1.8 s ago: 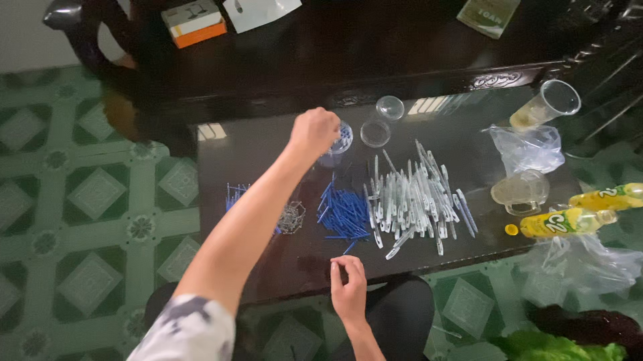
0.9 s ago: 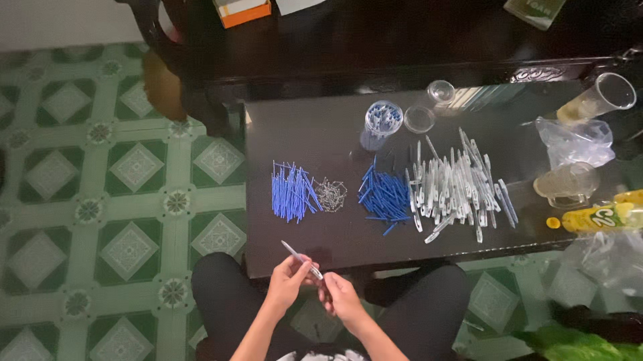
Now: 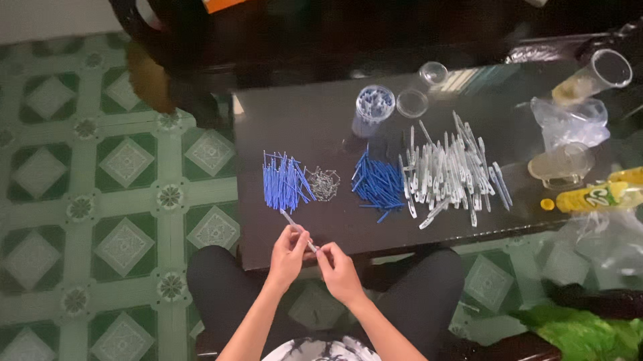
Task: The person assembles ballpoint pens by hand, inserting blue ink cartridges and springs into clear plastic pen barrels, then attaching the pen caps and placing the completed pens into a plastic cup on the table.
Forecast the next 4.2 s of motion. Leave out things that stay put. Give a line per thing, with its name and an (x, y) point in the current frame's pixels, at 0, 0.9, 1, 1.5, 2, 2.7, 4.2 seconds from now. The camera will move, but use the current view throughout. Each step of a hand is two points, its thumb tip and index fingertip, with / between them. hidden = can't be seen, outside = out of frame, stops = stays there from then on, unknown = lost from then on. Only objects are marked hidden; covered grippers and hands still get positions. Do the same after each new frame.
clear pen barrel: (299, 232) (268, 169) (273, 195) (283, 183) (437, 174) hidden hidden
thin blue ink refill: hidden (327, 226) (315, 221) hidden hidden hidden hidden
left hand: (307, 232)/(307, 237) (278, 174)/(282, 180) (279, 205)/(283, 210) (295, 189)/(287, 189) (387, 180)/(379, 171) (366, 103)/(370, 105) (297, 234)/(302, 243)
right hand: (317, 251)/(318, 261) (334, 238)/(329, 244) (320, 232)/(315, 237) (348, 240)/(340, 247) (429, 176)/(429, 183) (393, 205)/(393, 203) (322, 267)/(321, 274)

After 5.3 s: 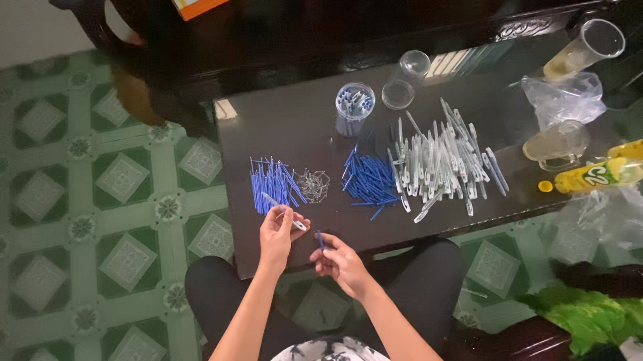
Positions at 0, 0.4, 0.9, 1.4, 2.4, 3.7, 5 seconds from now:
clear pen barrel: (284, 212) (283, 211) (285, 214) (282, 197) (278, 184) (269, 177) (454, 165)
thin blue ink refill: hidden hidden hidden (311, 226) (312, 217) (319, 213) hidden
left hand: (289, 209)/(293, 213) (287, 209)/(289, 212) (290, 211)/(292, 213) (284, 194)/(287, 195) (281, 182)/(283, 185) (276, 185)/(281, 190) (350, 147)/(348, 143)
right hand: (324, 249)/(315, 236) (324, 241)/(316, 252) (315, 237)/(310, 236) (320, 234)/(314, 236) (322, 232)/(313, 232) (323, 226)/(314, 224) (439, 165)/(451, 168)

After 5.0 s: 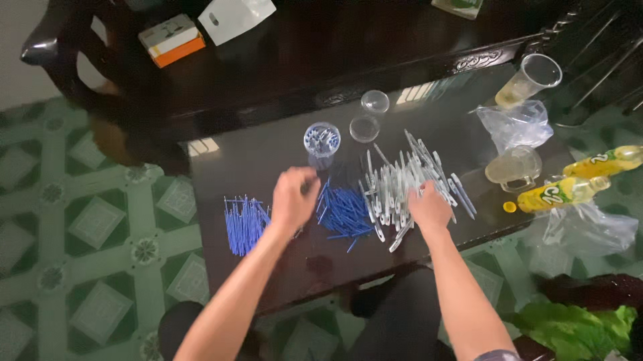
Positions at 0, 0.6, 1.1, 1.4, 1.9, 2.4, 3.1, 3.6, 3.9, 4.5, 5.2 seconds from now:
clear pen barrel: hidden hidden (302, 257) (268, 291) (265, 290) (251, 280) (229, 252) (268, 202) (220, 227) (254, 232) (408, 187)
thin blue ink refill: hidden hidden hidden hidden hidden hidden (282, 285) (310, 271) (280, 261) hidden hidden
left hand: (318, 181)/(316, 177) (319, 132)/(317, 136) (291, 283)/(290, 285) (272, 293)/(279, 289) (267, 286)/(273, 295) (252, 274)/(260, 281) (231, 247)/(240, 251) (277, 201)/(279, 201) (230, 233)/(238, 237) (262, 235)/(255, 236) (320, 162)/(316, 157)
right hand: (408, 192)/(419, 193) (349, 232)/(348, 230) (297, 263)/(290, 273) (280, 305)/(284, 318) (286, 312)/(291, 326) (282, 306)/(275, 304) (293, 295)/(293, 302) (318, 282)/(312, 286) (286, 269)/(280, 271) (317, 278)/(308, 280) (401, 190)/(413, 183)

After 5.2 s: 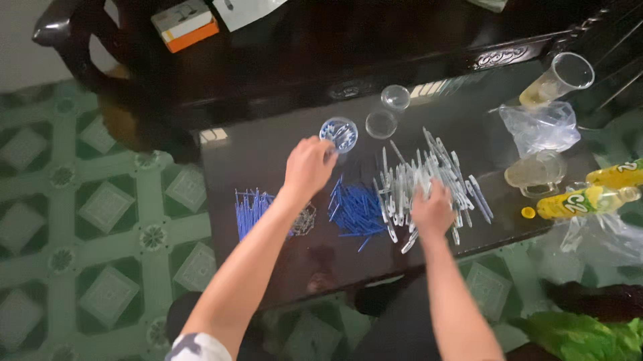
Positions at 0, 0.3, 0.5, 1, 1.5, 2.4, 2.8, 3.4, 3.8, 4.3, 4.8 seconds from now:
clear pen barrel: hidden hidden hidden (320, 246) (285, 297) (268, 278) (270, 274) (272, 248) (294, 199) (279, 264) (254, 214)
thin blue ink refill: hidden hidden hidden hidden hidden hidden (299, 290) (308, 278) (337, 260) (299, 258) hidden
left hand: (334, 157)/(330, 152) (331, 135)/(331, 136) (335, 130)/(335, 131) (310, 271)/(311, 274) (282, 296)/(287, 297) (270, 277)/(273, 276) (273, 274)/(277, 276) (272, 246)/(275, 247) (301, 200)/(300, 202) (294, 265)/(296, 265) (262, 220)/(260, 228)
right hand: (417, 190)/(429, 182) (370, 212)/(373, 199) (369, 216)/(374, 204) (313, 260)/(304, 261) (308, 316)/(304, 334) (306, 301)/(298, 297) (308, 297)/(304, 301) (318, 291)/(315, 302) (343, 278)/(331, 282) (298, 277)/(291, 288) (319, 269)/(310, 273)

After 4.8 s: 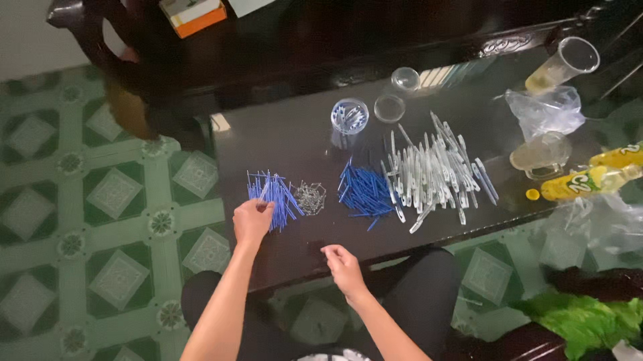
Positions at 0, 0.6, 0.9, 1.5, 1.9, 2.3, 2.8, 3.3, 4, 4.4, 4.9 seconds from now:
clear pen barrel: (263, 196) (438, 176) hidden hidden hidden hidden hidden hidden hidden hidden hidden
clear pen barrel: hidden hidden hidden (342, 134) (306, 248) (302, 266) (275, 256) (276, 258) (254, 244) (308, 189) (290, 225)
thin blue ink refill: hidden hidden hidden hidden hidden hidden hidden hidden (319, 272) (350, 256) (340, 245)
left hand: (272, 202)/(269, 210) (362, 169)/(355, 161) (350, 130)/(341, 127) (325, 133)/(323, 137) (301, 272)/(306, 265) (307, 268)/(309, 272) (281, 256)/(285, 259) (283, 258)/(286, 263) (259, 242)/(262, 244) (315, 187)/(313, 191) (296, 233)/(304, 235)
right hand: (328, 248)/(319, 253) (426, 171)/(428, 178) (410, 171)/(407, 174) (354, 216)/(347, 215) (311, 266)/(316, 277) (321, 287)/(319, 302) (314, 290)/(315, 297) (306, 278)/(301, 283) (330, 282)/(328, 290) (357, 270)/(352, 276) (348, 259)/(343, 262)

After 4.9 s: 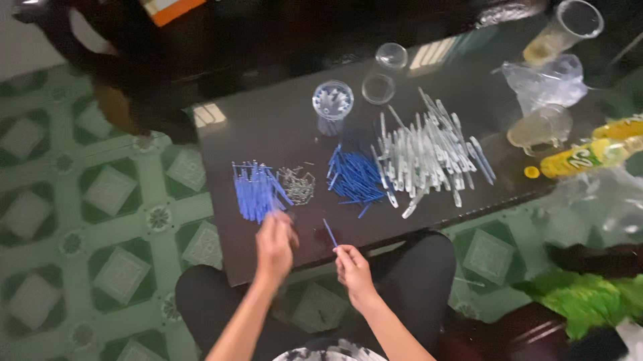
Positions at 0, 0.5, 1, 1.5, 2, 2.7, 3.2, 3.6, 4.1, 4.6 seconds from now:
clear pen barrel: (275, 217) (249, 197) (323, 208) (442, 144) hidden hidden hidden hidden hidden hidden
clear pen barrel: hidden hidden hidden hidden (322, 99) (291, 271) (289, 269) (265, 258) (267, 252) (254, 239)
left hand: (282, 224)/(290, 226) (264, 207)/(260, 208) (322, 221)/(329, 211) (329, 105)/(330, 106) (316, 101)/(308, 110) (294, 270)/(302, 276) (289, 263)/(295, 271) (267, 251)/(274, 257) (270, 246)/(274, 252) (256, 232)/(261, 233)
right hand: (339, 248)/(334, 252) (336, 236)/(326, 235) (331, 196)/(327, 196) (424, 153)/(442, 139) (376, 206)/(369, 204) (304, 280)/(311, 296) (308, 280)/(314, 296) (308, 285)/(315, 293) (308, 274)/(304, 282) (310, 271)/(313, 279)

